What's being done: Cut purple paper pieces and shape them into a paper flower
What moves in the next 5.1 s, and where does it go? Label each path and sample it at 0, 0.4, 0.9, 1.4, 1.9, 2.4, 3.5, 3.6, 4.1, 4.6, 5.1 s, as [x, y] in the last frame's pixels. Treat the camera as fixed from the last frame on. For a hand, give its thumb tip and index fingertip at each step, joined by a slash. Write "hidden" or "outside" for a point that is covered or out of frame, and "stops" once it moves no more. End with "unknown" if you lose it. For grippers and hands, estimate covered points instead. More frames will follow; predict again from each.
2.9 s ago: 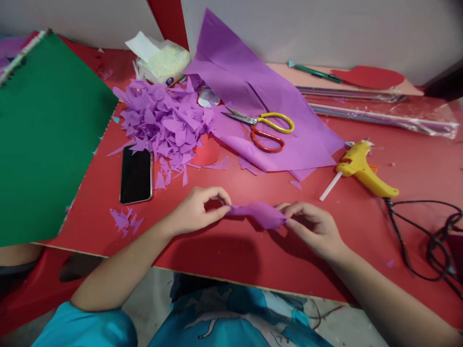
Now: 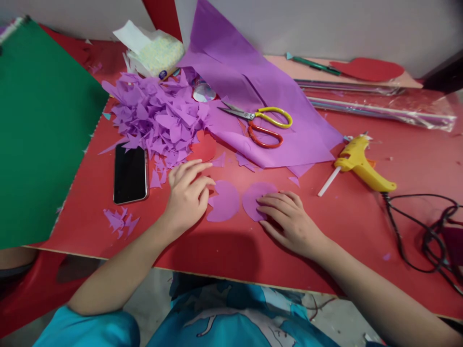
left hand: [204, 183]/[214, 186] [219, 203]/[228, 206] [217, 207]/[233, 202] [222, 201]/[226, 192] [215, 197]/[218, 185] [212, 190]/[214, 179] [216, 191]/[220, 192] [213, 187]/[217, 190] [212, 184]/[214, 186] [213, 184]/[215, 186] [219, 191]/[222, 191]
right hand: [264, 220]/[256, 211] [270, 220]/[260, 204] [287, 205]/[288, 194] [285, 206]/[283, 197] [282, 208]/[276, 203] [279, 209]/[271, 206] [276, 221]/[270, 224] [278, 220]/[271, 221] [275, 223]/[270, 222] [275, 222]/[262, 211] [277, 204]/[270, 195]

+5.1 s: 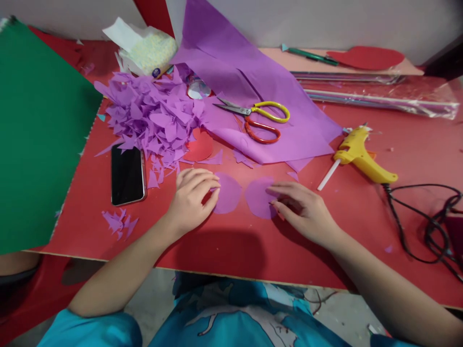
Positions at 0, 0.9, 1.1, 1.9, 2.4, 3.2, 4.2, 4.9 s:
purple paper petal: [227, 194] [229, 199] [235, 203] [233, 206] [233, 205] stops
left hand: [216, 189]/[220, 189] [222, 188]/[226, 185] [241, 183]/[242, 182] [249, 182]/[251, 179] [249, 181]/[248, 181] [249, 179]/[248, 181] stops
right hand: [276, 200]/[268, 191] [280, 186]/[275, 181] [270, 178]/[266, 177] [257, 179]/[255, 181] [256, 178]/[253, 180] [257, 177]/[253, 177] [263, 170]/[261, 168] [256, 175]/[254, 178]

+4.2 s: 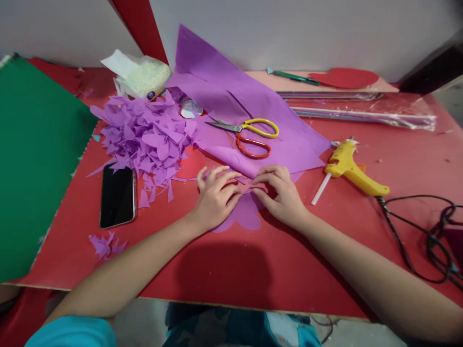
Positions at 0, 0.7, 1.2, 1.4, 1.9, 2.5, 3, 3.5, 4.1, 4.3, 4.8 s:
right hand: [255, 187]/[253, 185] [249, 191]/[247, 194] stops

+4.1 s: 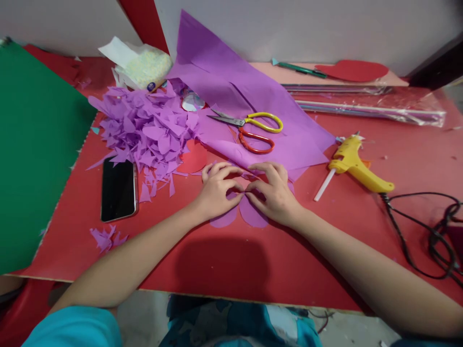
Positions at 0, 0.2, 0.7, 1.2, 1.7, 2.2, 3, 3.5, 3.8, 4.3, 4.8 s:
purple paper petal: [252, 212] [252, 212] [252, 212] [251, 212] [251, 198] [251, 196] [251, 210] stops
left hand: [243, 192]/[243, 193] [243, 192]/[242, 194] [242, 191]/[241, 192] [243, 190]/[242, 191] [240, 182]/[240, 186] [239, 182]/[239, 185] [241, 191]/[240, 195] stops
right hand: [248, 190]/[248, 191] [249, 190]/[247, 191] [249, 188]/[247, 192] [249, 188]/[247, 192] [257, 180]/[261, 163] [260, 179]/[257, 167] [248, 190]/[247, 191] stops

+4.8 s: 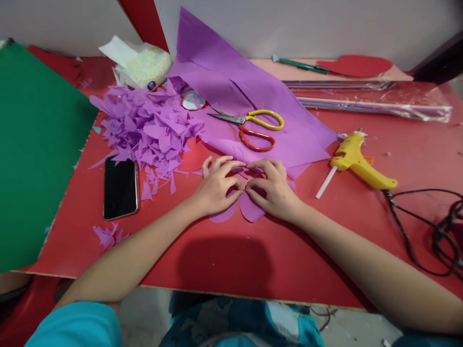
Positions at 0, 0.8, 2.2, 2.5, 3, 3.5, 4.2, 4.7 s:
purple paper petal: [250, 207] [250, 207] [252, 188] [254, 190] [257, 194] stops
left hand: [242, 188]/[239, 191] [243, 189]/[241, 189] [238, 178]/[237, 182] [239, 179]/[237, 183] [243, 183]/[242, 187] stops
right hand: [249, 187]/[247, 190] [249, 186]/[247, 191] [257, 177]/[260, 160] [259, 176]/[260, 159] [256, 180]/[256, 162] [255, 180]/[254, 163] [261, 175]/[256, 172] [262, 175]/[257, 168]

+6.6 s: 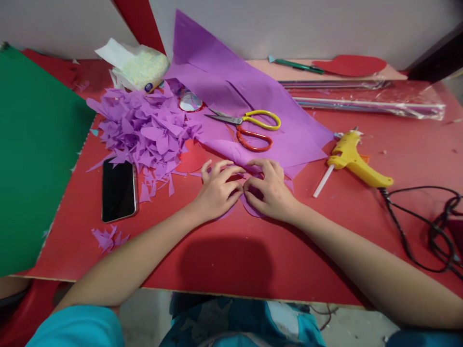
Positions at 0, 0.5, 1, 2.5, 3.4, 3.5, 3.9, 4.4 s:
purple paper petal: [251, 206] [252, 206] [251, 206] [251, 195] [253, 194] [254, 196] [253, 192] [252, 188]
right hand: [247, 190]/[245, 190] [248, 190]/[246, 190] [248, 190]/[246, 191] [253, 181]/[252, 170] [254, 178]/[254, 168] [253, 178]/[252, 171] [257, 173]/[259, 168] [259, 173]/[262, 163]

